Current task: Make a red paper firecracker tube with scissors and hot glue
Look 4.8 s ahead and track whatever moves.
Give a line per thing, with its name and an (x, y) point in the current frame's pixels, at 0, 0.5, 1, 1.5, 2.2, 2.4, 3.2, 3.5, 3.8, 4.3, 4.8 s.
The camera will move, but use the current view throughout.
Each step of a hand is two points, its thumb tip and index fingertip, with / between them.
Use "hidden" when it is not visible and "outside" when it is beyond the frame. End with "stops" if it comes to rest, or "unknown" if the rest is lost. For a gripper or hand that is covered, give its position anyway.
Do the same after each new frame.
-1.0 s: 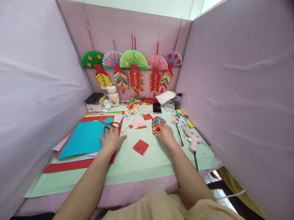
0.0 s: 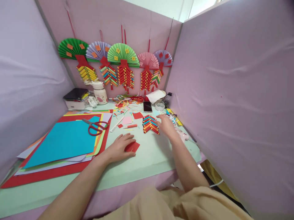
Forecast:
red fringed paper square: (133, 147) (134, 145) (133, 146) (132, 146) (128, 146) (126, 143) (124, 140) (124, 140) (126, 141) (124, 143) (124, 143)
multicolored paper firecracker bundle: (151, 125) (151, 125) (151, 125) (147, 122) (151, 116) (156, 110) (147, 121) (147, 123) stops
left hand: (135, 154)/(136, 141) (136, 149)/(136, 138) (136, 151)/(136, 139) (133, 148)/(134, 137) (127, 139)/(130, 136) (125, 136)/(128, 133) (123, 135)/(125, 132) (124, 136)/(125, 136) (123, 136)/(127, 137) (94, 129)/(84, 122) (81, 135)/(66, 131)
right hand: (156, 120)/(156, 117) (169, 119)/(171, 115) (170, 117)/(172, 115) (149, 126)/(150, 122) (154, 123)/(155, 115) (158, 117)/(161, 111) (150, 124)/(152, 119) (149, 126)/(151, 121) (148, 126)/(149, 121) (147, 127)/(148, 122) (145, 129)/(145, 126)

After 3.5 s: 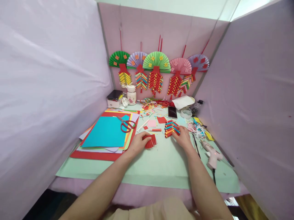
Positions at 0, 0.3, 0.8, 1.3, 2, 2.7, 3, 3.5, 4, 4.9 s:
red fringed paper square: (150, 141) (152, 143) (150, 144) (150, 144) (150, 144) (150, 144) (150, 144) (150, 144) (150, 143) (158, 149)
thin white tape roll: hidden hidden hidden hidden hidden (104, 135) (105, 134) (100, 128) (152, 130) (162, 133)
blue-topped colored paper sheets: (106, 131) (106, 131) (106, 131) (106, 131) (106, 132) (117, 124) (118, 123) (110, 130) (106, 129) (106, 129)
left hand: (150, 137)/(151, 138) (150, 138)/(153, 139) (126, 126)/(120, 118) (116, 128)/(106, 123) (89, 141)/(83, 134) (87, 137)/(84, 132) (98, 132)/(98, 127) (90, 127)/(94, 122) (150, 127)/(150, 126) (156, 133)/(158, 132)
right hand: (174, 132)/(176, 127) (173, 132)/(175, 127) (172, 132)/(173, 128) (169, 134)/(170, 131) (106, 152)/(106, 140) (121, 131)/(118, 137) (122, 130)/(122, 136) (115, 131)/(116, 139) (156, 148)/(150, 144) (170, 134)/(167, 133)

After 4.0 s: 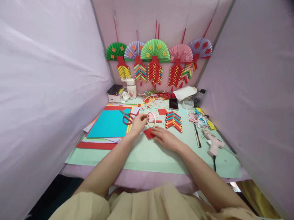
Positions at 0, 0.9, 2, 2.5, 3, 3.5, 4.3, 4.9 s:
red fringed paper square: (149, 133) (158, 139) stops
thin white tape roll: (151, 120) (161, 123) (160, 123) (157, 123) (155, 120) (146, 131) (146, 138) (146, 136)
left hand: (149, 118)/(150, 117) (155, 123)/(157, 122) (160, 128)/(161, 128) (161, 130)/(161, 130) (161, 128)/(160, 128) (159, 126)/(152, 128) (157, 132)/(153, 136) (155, 132)/(152, 135)
right hand: (156, 138)/(150, 134) (169, 124)/(166, 123) (168, 125)/(166, 123) (164, 127)/(163, 128) (165, 127)/(165, 129) (165, 129)/(165, 131) (164, 134)/(164, 136) (164, 135)/(165, 136)

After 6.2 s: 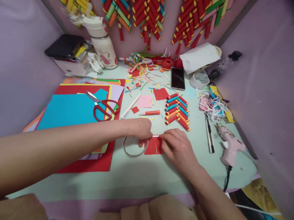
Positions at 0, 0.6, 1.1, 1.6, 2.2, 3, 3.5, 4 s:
red-handled scissors: (102, 106) (102, 106) (102, 106) (102, 106) (102, 106) (102, 106) (102, 106) (97, 102)
thin white tape roll: (136, 145) (135, 145) (135, 144) (135, 144) (132, 142) (129, 151) (132, 150) hidden
white tape backing strip: (156, 136) (156, 135) (150, 136) (151, 136) (150, 136) (151, 142) (150, 137) hidden
left hand: (150, 137)/(145, 145) (151, 137)/(142, 146) (146, 136)/(138, 141) (144, 136)/(138, 141) (144, 138)/(137, 141) (141, 145)/(134, 148) (139, 140)/(135, 145) unknown
right hand: (165, 139)/(160, 138) (162, 144)/(158, 144) (160, 144)/(155, 141) (160, 145)/(150, 137) (159, 145)/(149, 137) (180, 141)/(172, 133) (117, 116)/(119, 117) (88, 116)/(99, 115)

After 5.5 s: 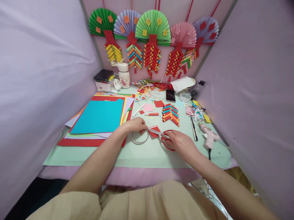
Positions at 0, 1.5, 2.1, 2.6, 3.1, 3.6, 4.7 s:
red fringed paper square: (154, 132) (156, 134) (142, 129) (144, 132) (151, 128) (152, 128) (151, 131)
red-handled scissors: (164, 137) (160, 124) (150, 115) (129, 109) stops
thin white tape roll: (140, 135) (118, 114) stops
white tape backing strip: (153, 126) hidden (143, 122) (146, 126) (152, 122) (152, 121) hidden
left hand: (146, 128)/(142, 133) (156, 132)/(151, 128) (146, 125)/(144, 127) (146, 127)/(144, 132) (150, 122)/(147, 124) (151, 119)/(149, 121) (153, 124)/(153, 127)
right hand: (166, 139)/(166, 136) (161, 125)/(164, 128) (150, 117)/(152, 118) (133, 106)/(133, 109) (153, 123)/(155, 126) (155, 121)/(156, 125) (154, 122)/(153, 122)

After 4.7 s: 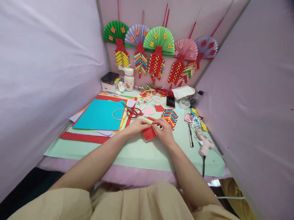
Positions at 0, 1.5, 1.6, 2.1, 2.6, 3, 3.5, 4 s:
white tape backing strip: hidden (152, 132) (152, 131) (191, 115) hidden hidden hidden hidden
left hand: (152, 127)/(152, 129) (150, 126)/(150, 130) (149, 125)/(149, 128) (147, 122)/(147, 124) (149, 125)/(149, 129) stops
right hand: (154, 125)/(152, 124) (154, 127)/(153, 128) (154, 126)/(154, 128) (192, 113)/(192, 114) unknown

